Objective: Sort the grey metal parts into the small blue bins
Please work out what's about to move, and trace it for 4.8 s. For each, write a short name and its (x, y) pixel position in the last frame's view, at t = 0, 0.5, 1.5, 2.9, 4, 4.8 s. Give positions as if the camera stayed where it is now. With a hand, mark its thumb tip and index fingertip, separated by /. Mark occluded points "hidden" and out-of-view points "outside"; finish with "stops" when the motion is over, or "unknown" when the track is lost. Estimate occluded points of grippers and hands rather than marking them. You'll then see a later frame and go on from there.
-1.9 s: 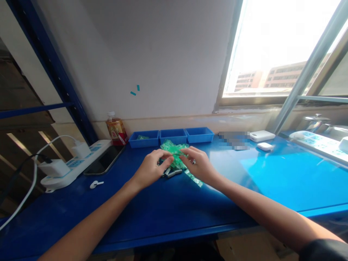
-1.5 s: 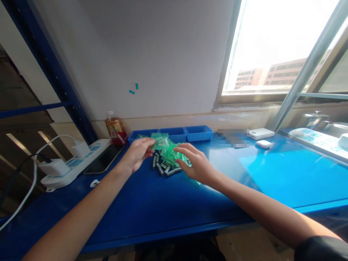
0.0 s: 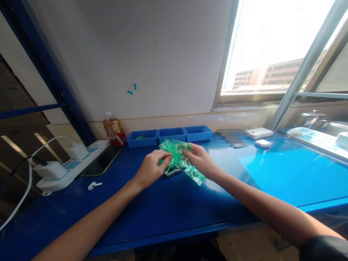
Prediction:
small green plastic bag: (178, 151) (174, 156) (175, 159) (141, 122) (144, 137) (144, 137)
small green plastic bag: hidden hidden hidden hidden (164, 139) (172, 158)
left hand: (172, 157)/(174, 158) (173, 154)/(174, 153) (176, 160)/(176, 155) (141, 122)/(139, 124) (161, 144)/(161, 144) (171, 161)/(170, 162)
right hand: (182, 150)/(178, 153) (180, 164)/(172, 155) (182, 164)/(173, 159) (184, 155)/(177, 143) (178, 153)/(177, 150) (181, 162)/(174, 150)

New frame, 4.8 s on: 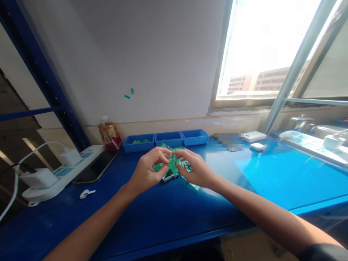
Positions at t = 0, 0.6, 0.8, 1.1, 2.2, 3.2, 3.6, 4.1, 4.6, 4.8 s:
small green plastic bag: (169, 163) (172, 159) (174, 159) (173, 158) (173, 159) (174, 163) (174, 165) (173, 164) (170, 160) (149, 136)
left hand: (168, 166)/(167, 166) (165, 159)/(162, 157) (170, 158)/(171, 154) (172, 162)/(170, 163) (171, 158)/(171, 159) (174, 166)/(174, 169) (174, 167)/(174, 170) (175, 165)/(175, 166) (170, 157)/(169, 156) (149, 137)/(147, 141)
right hand: (178, 166)/(171, 154) (173, 166)/(173, 162) (173, 166)/(176, 160) (176, 159)/(177, 154) (175, 162)/(178, 167) (177, 164)/(178, 168) (179, 165)/(178, 169) (178, 163)/(181, 167) (178, 166)/(172, 158) (178, 166)/(173, 154)

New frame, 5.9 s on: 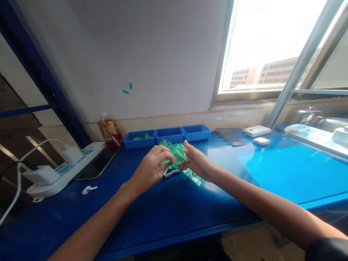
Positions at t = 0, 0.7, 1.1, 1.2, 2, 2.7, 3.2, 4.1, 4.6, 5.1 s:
small green plastic bag: (178, 154) (169, 149) (176, 152) (176, 153) (169, 153) (143, 136) stops
small green plastic bag: hidden hidden hidden hidden hidden hidden (166, 155) (173, 152) (175, 148) (172, 154)
left hand: (168, 159)/(172, 162) (166, 150)/(166, 150) (174, 163)/(179, 161) (175, 164)/(179, 160) (169, 154)/(168, 155) (143, 136)/(138, 135) (166, 161)/(162, 158) (169, 159)/(170, 160) (176, 162)/(175, 159) (169, 151)/(169, 154)
right hand: (182, 143)/(178, 161) (181, 158)/(173, 149) (178, 149)/(178, 151) (179, 150)/(179, 149) (179, 162)/(173, 159) (187, 155)/(177, 150) (188, 157)/(178, 152) (178, 150)/(179, 157) (181, 150)/(183, 151) (184, 156)/(178, 156)

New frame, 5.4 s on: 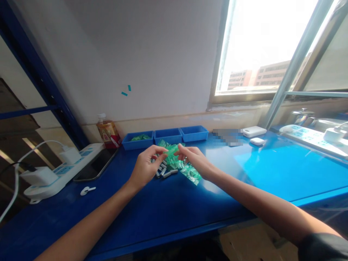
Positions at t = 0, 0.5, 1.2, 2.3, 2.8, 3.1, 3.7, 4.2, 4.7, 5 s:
small green plastic bag: (171, 151) (172, 151) (172, 154) (137, 137) stops
small green plastic bag: hidden hidden hidden hidden (159, 139) (174, 154) stops
left hand: (168, 155)/(168, 154) (166, 151)/(168, 153) (167, 161)/(174, 158) (146, 141)/(144, 139) (156, 143)/(156, 144) (167, 158)/(171, 157) (171, 161)/(170, 153) (168, 158)/(169, 155) stops
right hand: (177, 148)/(176, 158) (178, 151)/(177, 151) (176, 147)/(174, 158) (175, 161)/(172, 155) (174, 157)/(173, 155) (177, 148)/(176, 153) (175, 156)/(172, 154) (174, 155)/(172, 156) stops

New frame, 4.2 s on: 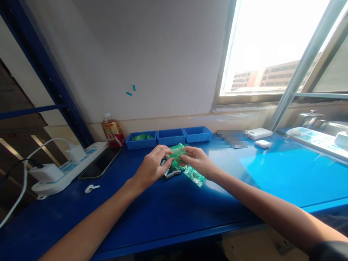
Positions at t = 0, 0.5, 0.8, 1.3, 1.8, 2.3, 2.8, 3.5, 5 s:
small green plastic bag: (176, 154) (177, 154) (176, 154) (174, 155) (174, 154) (166, 143) (156, 140) (144, 137) (144, 137)
left hand: (172, 159)/(173, 156) (173, 162)/(176, 155) (172, 160)/(175, 155) (173, 151)/(175, 156) (168, 158)/(179, 154) (163, 144)/(161, 147) unknown
right hand: (178, 156)/(176, 157) (178, 153)/(179, 157) (179, 154)/(179, 156) (186, 159)/(177, 160) (181, 150)/(176, 157) (185, 157)/(176, 154) (187, 155)/(182, 158) (181, 166)/(180, 153) (180, 149)/(182, 160)

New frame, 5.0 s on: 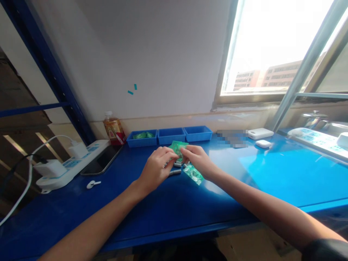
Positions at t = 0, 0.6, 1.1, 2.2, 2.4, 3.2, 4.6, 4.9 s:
small green plastic bag: (178, 150) (157, 136) (148, 133) stops
left hand: (177, 159)/(179, 159) (154, 139)/(156, 137) (146, 131)/(150, 131) (174, 155)/(174, 154) (177, 155)/(174, 151) (169, 151)/(168, 147) (172, 153)/(169, 150) (172, 158)/(175, 158)
right hand: (180, 147)/(181, 158) (181, 159)/(175, 149) (180, 160)/(178, 153) (182, 162)/(181, 155) (181, 160)/(179, 156) (180, 151)/(185, 150) (184, 152)/(178, 154) (182, 146)/(182, 153)

